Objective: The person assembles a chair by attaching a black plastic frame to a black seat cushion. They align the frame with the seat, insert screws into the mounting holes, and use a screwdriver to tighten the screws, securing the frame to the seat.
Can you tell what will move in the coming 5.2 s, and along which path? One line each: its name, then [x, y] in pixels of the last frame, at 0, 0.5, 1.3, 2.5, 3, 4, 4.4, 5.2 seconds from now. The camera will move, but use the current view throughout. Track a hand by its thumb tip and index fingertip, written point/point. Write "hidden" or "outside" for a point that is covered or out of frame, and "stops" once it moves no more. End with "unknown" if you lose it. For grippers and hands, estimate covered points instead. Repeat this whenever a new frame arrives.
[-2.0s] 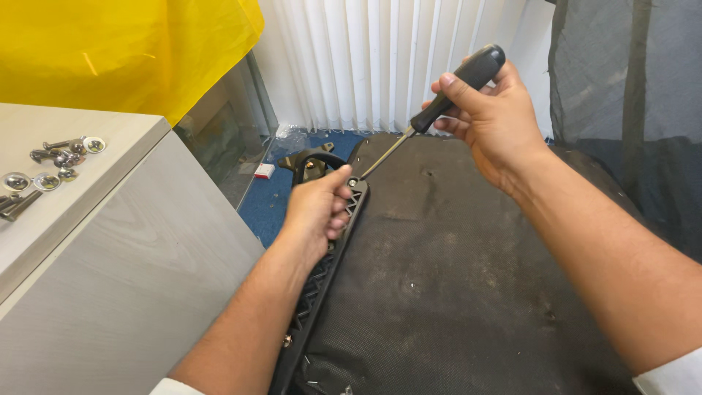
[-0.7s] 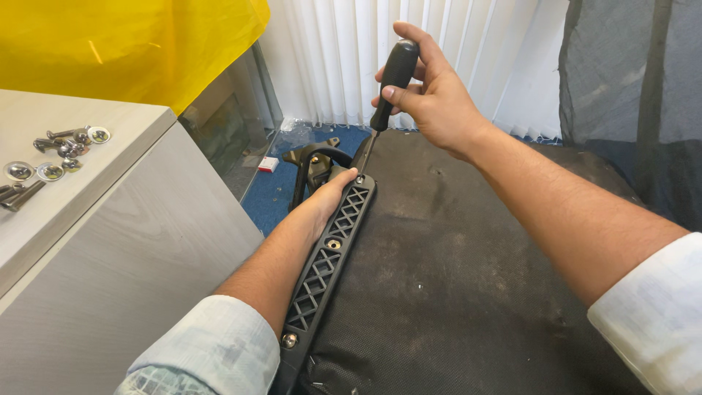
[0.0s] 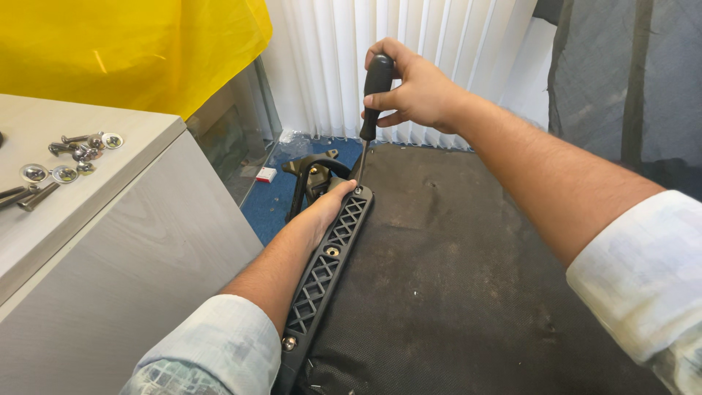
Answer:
black-handled screwdriver: [371, 118] [366, 117] [369, 119] [370, 126] [370, 127] [372, 127] [368, 130] [375, 133]
right hand: [369, 103]/[364, 69] [355, 91]/[363, 60] [364, 75]/[364, 51] [354, 94]/[364, 83] [359, 98]/[355, 79] [354, 102]/[378, 76] [360, 126]/[357, 93] [369, 123]/[377, 100]

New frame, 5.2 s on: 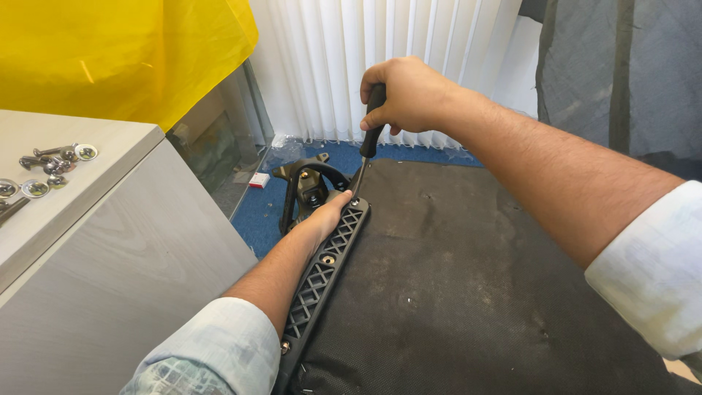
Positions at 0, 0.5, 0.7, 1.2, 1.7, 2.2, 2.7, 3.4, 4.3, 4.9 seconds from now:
black-handled screwdriver: [371, 138] [366, 143] [364, 146] [368, 141] [365, 142] [367, 141] [365, 142] [367, 143] [372, 159] [369, 152]
left hand: [349, 191]/[359, 215] [350, 195]/[359, 218] [349, 195]/[346, 220] [346, 180]/[343, 187] [342, 186]/[341, 193] [342, 189]/[348, 210] [345, 188]/[360, 214] stops
right hand: [365, 128]/[372, 105] [368, 140]/[367, 109] [372, 141]/[361, 108] [383, 130]/[364, 107] [361, 134]/[367, 113] [379, 140]/[367, 114] [379, 144]/[368, 130] [385, 144]/[379, 130] [382, 160]/[398, 133] [382, 161]/[389, 141]

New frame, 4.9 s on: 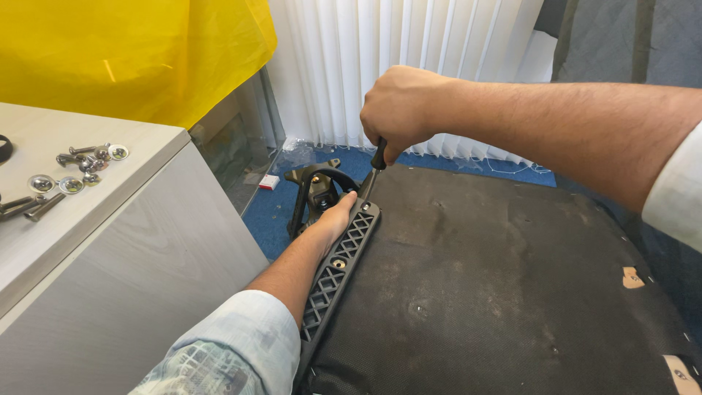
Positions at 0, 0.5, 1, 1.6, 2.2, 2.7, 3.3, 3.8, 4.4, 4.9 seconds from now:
black-handled screwdriver: [378, 157] [378, 158] [366, 169] [371, 149] [380, 148] [373, 149] [377, 148] [381, 147] [385, 150] [373, 157]
left hand: [352, 192]/[365, 218] [352, 193]/[366, 218] [352, 194]/[360, 218] [391, 150]/[385, 159] [372, 189]/[356, 174] [381, 228]/[376, 237] [362, 183]/[363, 170] [374, 177]/[382, 177] [363, 209]/[357, 225] [380, 229]/[372, 234]
right hand: [391, 166]/[399, 147] [390, 168]/[397, 146] [373, 169]/[374, 141] [364, 141]/[376, 135] [376, 91]/[384, 111] [364, 93]/[370, 111] [377, 90]/[383, 111] [378, 128]/[374, 118] [403, 149]/[386, 138] [385, 152]/[380, 141]

